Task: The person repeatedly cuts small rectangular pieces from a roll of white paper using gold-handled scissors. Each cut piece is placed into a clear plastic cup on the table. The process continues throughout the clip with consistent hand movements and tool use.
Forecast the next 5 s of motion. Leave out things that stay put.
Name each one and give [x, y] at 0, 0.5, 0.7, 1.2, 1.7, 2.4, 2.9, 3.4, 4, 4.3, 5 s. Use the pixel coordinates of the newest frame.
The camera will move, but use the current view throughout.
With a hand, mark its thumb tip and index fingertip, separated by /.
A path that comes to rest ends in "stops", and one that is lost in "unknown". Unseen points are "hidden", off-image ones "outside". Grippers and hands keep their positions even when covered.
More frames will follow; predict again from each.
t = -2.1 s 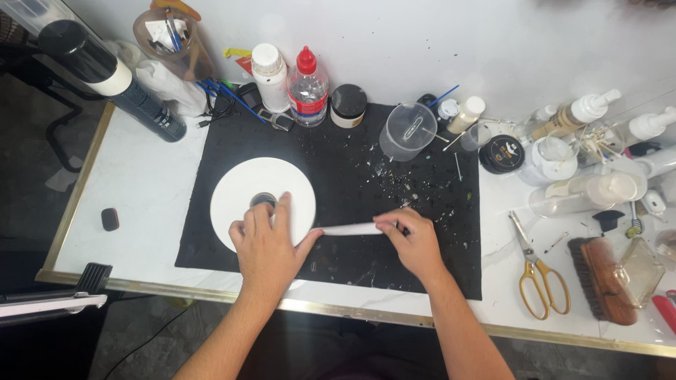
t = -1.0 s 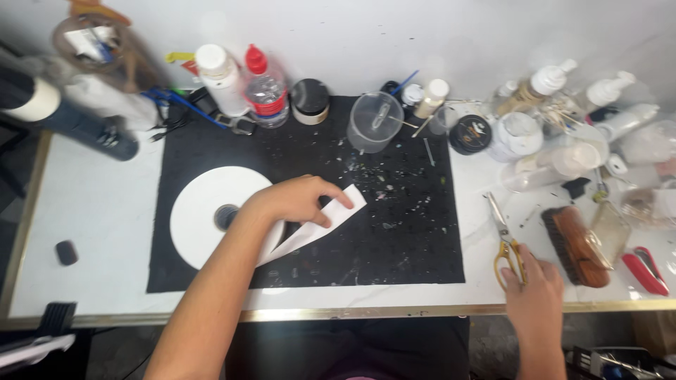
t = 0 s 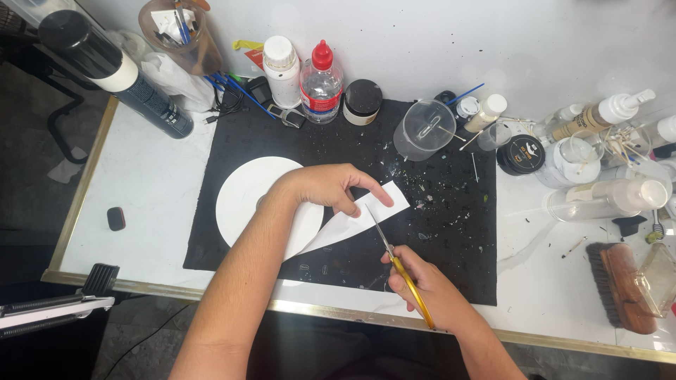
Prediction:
gold-handled scissors: [394, 259] [386, 257] [382, 257] [382, 260] [387, 259] [383, 253] [390, 258] [452, 243] stops
small white paper piece: hidden hidden hidden hidden hidden hidden [387, 199] [357, 205] [372, 234] [424, 127] [418, 140]
left hand: [354, 219]/[389, 205] [353, 219]/[390, 201] [349, 220]/[389, 205] [350, 222]/[393, 205] [349, 220]/[392, 202] [351, 222]/[393, 203] [351, 224]/[393, 200] [343, 224]/[349, 219] [371, 246]/[367, 203] [307, 324]/[320, 270] [325, 250]/[325, 245]
right hand: [385, 273]/[384, 265] [382, 268]/[376, 263] [376, 266]/[373, 264] [377, 268]/[373, 267] [382, 267]/[377, 269] [376, 263]/[378, 264] [378, 273]/[385, 269] [450, 261]/[462, 233] [386, 232]/[385, 222] [434, 133]/[443, 132] [462, 213]/[463, 206]

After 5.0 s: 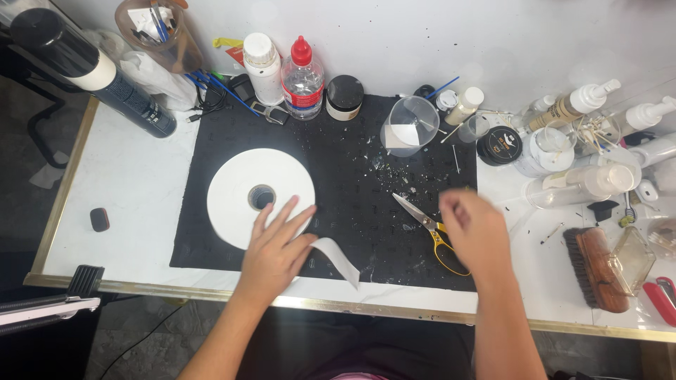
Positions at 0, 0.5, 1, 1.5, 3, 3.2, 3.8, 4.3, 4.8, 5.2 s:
white paper roll: [261, 197] [269, 194] [271, 196] [266, 200] [257, 179] stops
gold-handled scissors: [435, 229] [435, 233] [360, 256] [332, 261] [400, 266] [392, 256] [371, 242] [371, 240] [370, 238] [388, 249]
small white paper piece: hidden hidden hidden hidden hidden hidden hidden hidden [363, 190] [362, 158]
left hand: [312, 245]/[312, 240] [313, 240]/[284, 201] [272, 199]/[243, 151] [267, 255]/[260, 202] [348, 190]/[362, 182] [340, 213]/[372, 183] [335, 221]/[374, 185] [333, 221]/[374, 186] [334, 222]/[376, 187] [364, 172]/[378, 153]
right hand: [444, 207]/[445, 199] [443, 258]/[450, 235] [348, 270]/[361, 248] [327, 268]/[342, 249] [394, 275]/[389, 267] [385, 261]/[381, 259] [366, 248]/[366, 250] [363, 252]/[370, 252] [360, 250]/[369, 251] [375, 258]/[378, 263]

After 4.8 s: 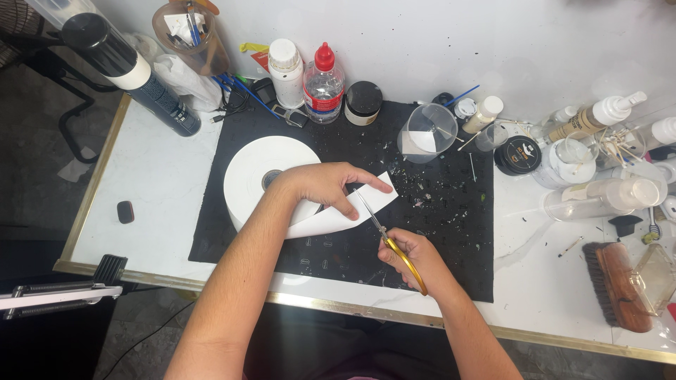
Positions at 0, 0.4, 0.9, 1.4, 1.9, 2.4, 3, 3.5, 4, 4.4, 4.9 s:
gold-handled scissors: [388, 240] [400, 253] [402, 254] [405, 255] [403, 253] [385, 254] [373, 250] [361, 253] [357, 248] stops
small white paper piece: [379, 193] [380, 162] [429, 143] [420, 145] stops
left hand: [350, 224]/[393, 191] [382, 176]/[396, 157] [423, 136]/[428, 136] [391, 245]/[377, 211] [337, 245]/[331, 239] [345, 193]/[333, 179] [324, 218]/[365, 185] [320, 216]/[362, 185] [320, 217]/[363, 189] [323, 219]/[366, 188] [322, 218]/[367, 184]
right hand: [374, 252]/[383, 254] [389, 261]/[392, 266] [392, 264]/[394, 269] [394, 263]/[396, 266] [399, 258]/[393, 267] [375, 262]/[375, 265] [361, 257]/[363, 259] [350, 258]/[350, 264] [346, 256]/[349, 262] [344, 252]/[349, 259] [342, 257]/[353, 261]

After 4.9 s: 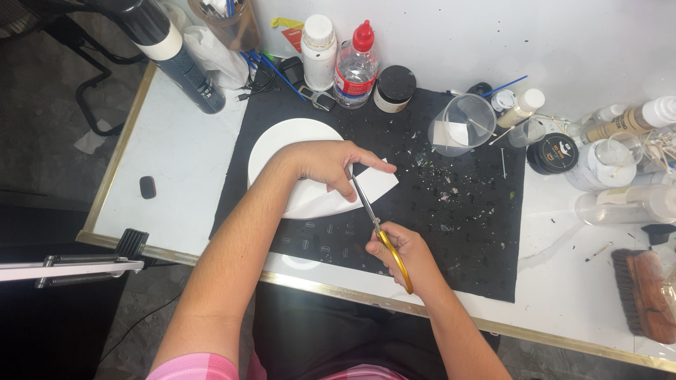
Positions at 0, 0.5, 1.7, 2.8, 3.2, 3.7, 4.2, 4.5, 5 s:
white paper roll: [297, 165] [296, 166] [296, 166] [296, 166] [296, 166] [300, 157] [280, 162] [280, 145] [264, 168]
gold-handled scissors: [381, 232] [462, 263] [464, 262] [479, 206] [413, 204] [350, 161] [341, 135] [363, 181] [432, 210]
small white paper piece: [377, 183] [458, 122] hidden [435, 137] stops
left hand: [347, 202]/[396, 171] [460, 116]/[482, 106] [465, 134]/[469, 129] [432, 315]/[442, 305] [407, 371]/[417, 358] unknown
right hand: [363, 244]/[372, 248] [495, 271]/[447, 282] [495, 278]/[452, 284] [459, 218]/[453, 206] [392, 209]/[395, 193] [332, 168]/[348, 165] [328, 151]/[340, 143] [343, 189]/[353, 179] [415, 215]/[407, 201]

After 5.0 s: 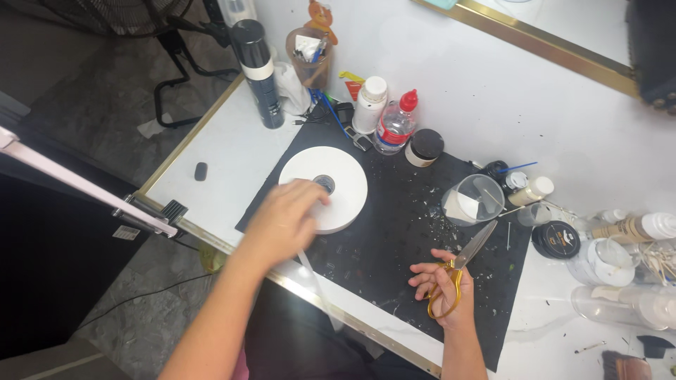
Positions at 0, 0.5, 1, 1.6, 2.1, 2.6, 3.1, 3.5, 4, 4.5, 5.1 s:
white paper roll: [323, 187] [329, 180] [352, 192] [340, 194] [306, 189] [310, 190] [289, 181] [314, 187] stops
gold-handled scissors: [455, 267] [439, 259] [423, 242] [421, 251] [446, 277] [394, 253] [359, 184] [445, 294] [501, 272] [492, 262] [472, 319]
left hand: [309, 221]/[327, 203] [336, 231]/[343, 195] [397, 227]/[382, 195] [390, 200]/[380, 183] [350, 358]/[350, 294] [264, 238]/[255, 224] [302, 276]/[309, 260] [377, 241]/[374, 228] [415, 271]/[423, 255] [460, 287]/[447, 263] [425, 254]/[451, 234]
right hand: [439, 268]/[433, 253] [417, 266]/[425, 259] [399, 249]/[419, 251] [385, 260]/[411, 250] [420, 280]/[428, 278] [367, 253]/[377, 251] [334, 199]/[357, 194] [423, 305]/[442, 296] [467, 283]/[484, 276] [463, 267]/[479, 262] [470, 326]/[457, 318]

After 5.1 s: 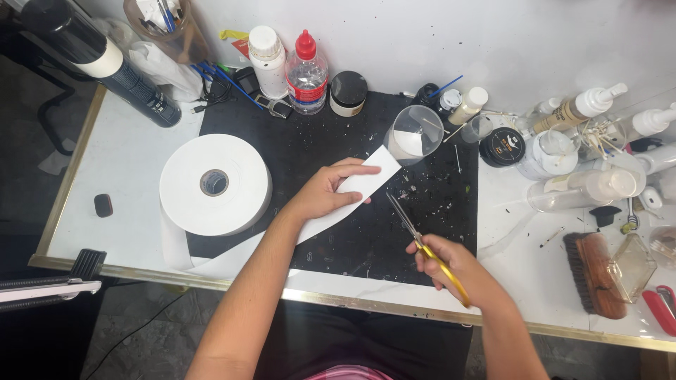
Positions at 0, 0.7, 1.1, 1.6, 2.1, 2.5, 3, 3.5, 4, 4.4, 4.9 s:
gold-handled scissors: [424, 247] [389, 223] [390, 224] [390, 224] [389, 225] [392, 228] [389, 226] [412, 204] [408, 194] [431, 194] [424, 192]
small white paper piece: hidden hidden hidden hidden hidden hidden [378, 175] [383, 178] [360, 143] [413, 139] [401, 143]
left hand: [360, 201]/[378, 172] [357, 208]/[377, 170] [359, 212]/[380, 171] [357, 212]/[379, 172] [360, 217]/[379, 171] [361, 219]/[380, 173] [361, 219]/[380, 172] [368, 220]/[383, 176] [360, 150]/[361, 142] [415, 135]/[409, 130] [361, 212]/[359, 198]
right hand: [422, 255]/[411, 250] [375, 236]/[385, 240] [376, 231]/[385, 241] [374, 237]/[387, 241] [372, 241]/[387, 245] [377, 240]/[390, 247] [371, 241]/[386, 244] [382, 212]/[395, 209] [380, 200]/[400, 198] [390, 201]/[414, 198] [390, 196]/[409, 193]

